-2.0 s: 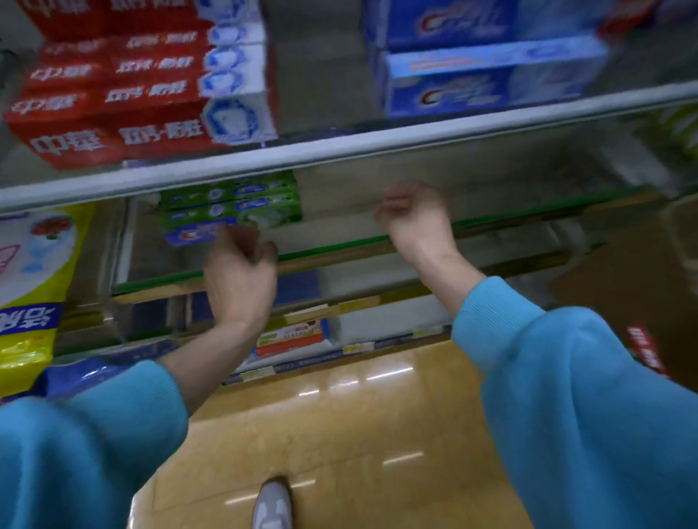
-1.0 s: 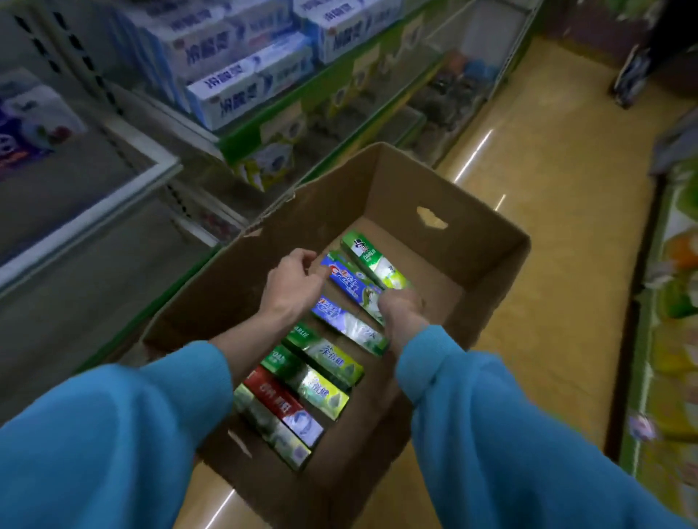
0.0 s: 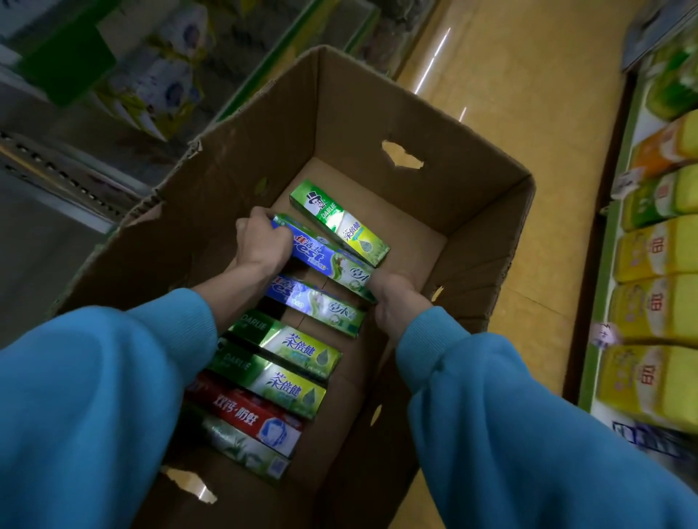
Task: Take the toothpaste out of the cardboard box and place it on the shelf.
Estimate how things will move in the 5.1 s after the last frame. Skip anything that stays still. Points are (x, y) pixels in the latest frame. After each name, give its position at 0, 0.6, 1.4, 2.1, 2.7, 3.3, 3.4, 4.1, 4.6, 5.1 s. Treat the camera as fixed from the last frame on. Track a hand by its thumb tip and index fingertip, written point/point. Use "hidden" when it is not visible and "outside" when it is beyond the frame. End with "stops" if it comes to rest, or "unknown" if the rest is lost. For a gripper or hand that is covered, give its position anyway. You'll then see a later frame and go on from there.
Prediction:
blue and green Crest toothpaste box: (324, 257) (306, 249) outside outside outside outside stops
left hand: (278, 232)/(273, 217) (232, 241)/(186, 230) unknown
right hand: (375, 278)/(381, 282) (393, 239)/(405, 231) outside outside outside outside outside (351, 290)/(364, 286) (349, 279)/(357, 284) (351, 295)/(358, 298)

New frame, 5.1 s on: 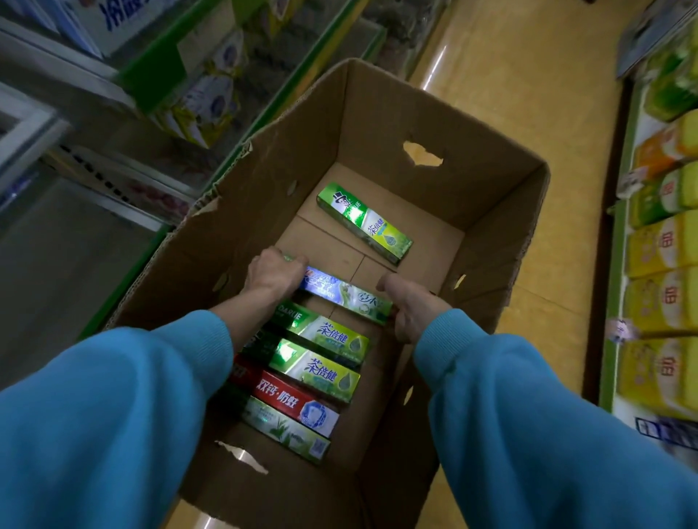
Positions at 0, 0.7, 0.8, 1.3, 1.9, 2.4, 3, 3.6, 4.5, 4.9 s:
blue and green Crest toothpaste box: (340, 292) (333, 255) (331, 242) (141, 380) outside outside outside outside hidden hidden
left hand: (304, 253)/(280, 256) (302, 241)/(275, 229) (298, 238)/(266, 218) (8, 446)/outside outside outside outside outside outside (306, 274)/(286, 233)
right hand: (379, 285)/(384, 290) (389, 241)/(404, 257) (395, 226)/(422, 240) (279, 298)/(325, 262) outside outside outside outside (339, 334)/(349, 301) (406, 250)/(422, 243)

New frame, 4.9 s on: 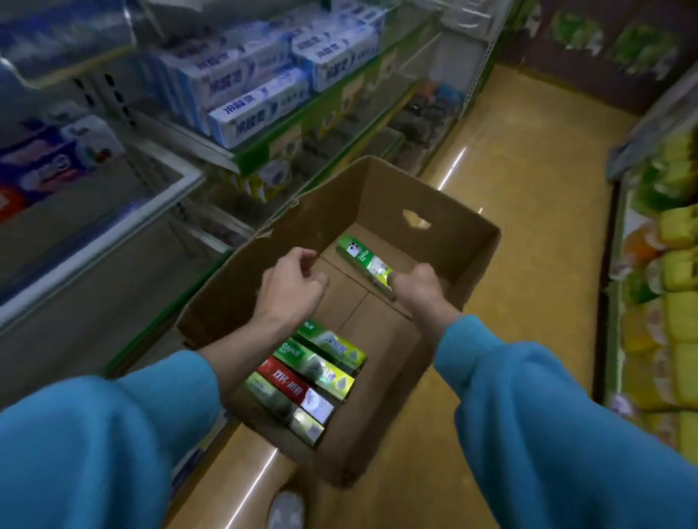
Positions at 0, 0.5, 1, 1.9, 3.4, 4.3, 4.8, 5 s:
green Darlie toothpaste box: (366, 263) (367, 250) (371, 257) (374, 221) (184, 300) outside outside outside
left hand: (324, 274)/(315, 250) (353, 245)/(336, 229) (355, 250)/(344, 238) (343, 226)/(324, 198) (125, 367)/(62, 339) outside outside outside
right hand: (392, 273)/(407, 273) (403, 280)/(407, 284) (394, 283)/(398, 287) (421, 220)/(421, 220) (223, 284)/(220, 246) (0, 389)/(1, 381) outside outside/(2, 349)

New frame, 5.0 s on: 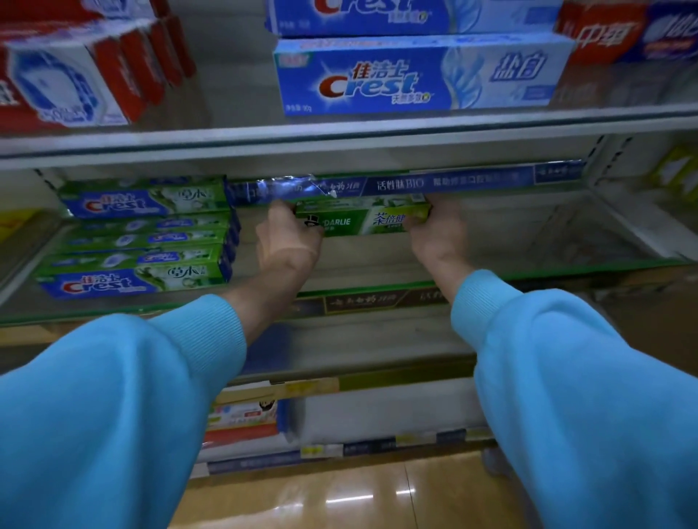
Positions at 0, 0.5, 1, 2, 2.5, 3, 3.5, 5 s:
green Darlie toothpaste box: hidden hidden hidden outside outside outside outside (365, 226)
left hand: (318, 222)/(292, 210) (331, 224)/(289, 208) (586, 186)/(497, 185) outside outside outside outside (312, 227)/(298, 228)
right hand: (408, 214)/(416, 204) (406, 217)/(424, 204) (641, 183)/(622, 182) outside outside outside outside (421, 230)/(417, 218)

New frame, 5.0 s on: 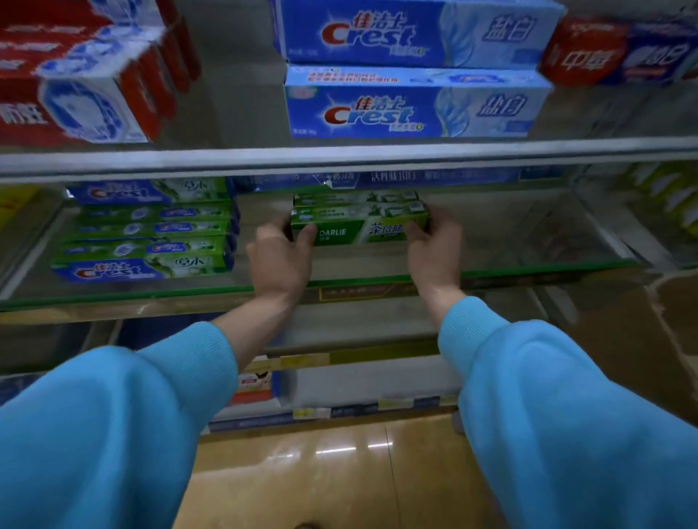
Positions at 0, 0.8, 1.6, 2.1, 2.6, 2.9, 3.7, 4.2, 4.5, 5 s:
green Darlie toothpaste box: outside outside outside outside (696, 450) outside (576, 210) (365, 252) (360, 239) (363, 241)
left hand: (310, 223)/(297, 222) (323, 237)/(291, 216) outside (697, 386)/(642, 360) (676, 376)/(632, 357) outside/(697, 323) (490, 201)/(425, 204) (318, 255)/(284, 239) (315, 244)/(292, 233) (319, 249)/(295, 235)
right hand: (410, 228)/(408, 216) (406, 226)/(415, 211) outside outside outside outside (650, 220)/(669, 196) (413, 252)/(430, 237) (398, 239)/(417, 225) (407, 253)/(423, 230)

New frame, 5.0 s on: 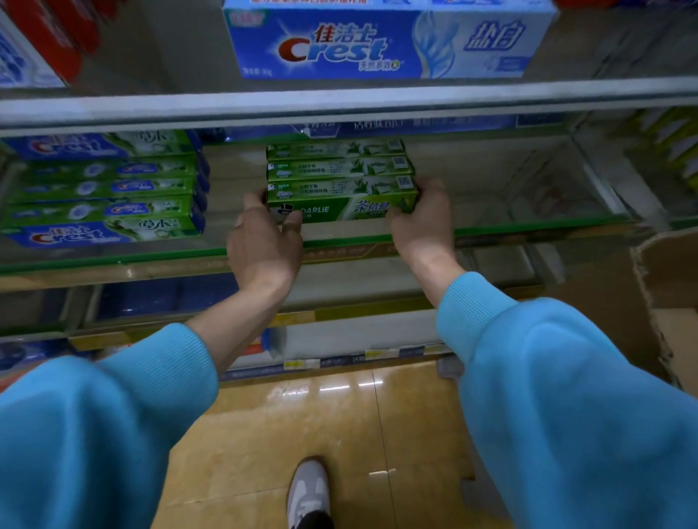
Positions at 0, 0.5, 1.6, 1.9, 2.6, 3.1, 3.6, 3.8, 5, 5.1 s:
red Zhonghua toothpaste box: (594, 418) (594, 418) (594, 418) (604, 423) outside hidden outside outside outside outside
left hand: (294, 208)/(268, 192) (361, 267)/(344, 226) (644, 352)/(606, 334) (629, 346)/(602, 338) outside unknown
right hand: (389, 211)/(407, 185) (456, 228)/(457, 217) outside/(667, 462) (684, 466)/(691, 488) unknown

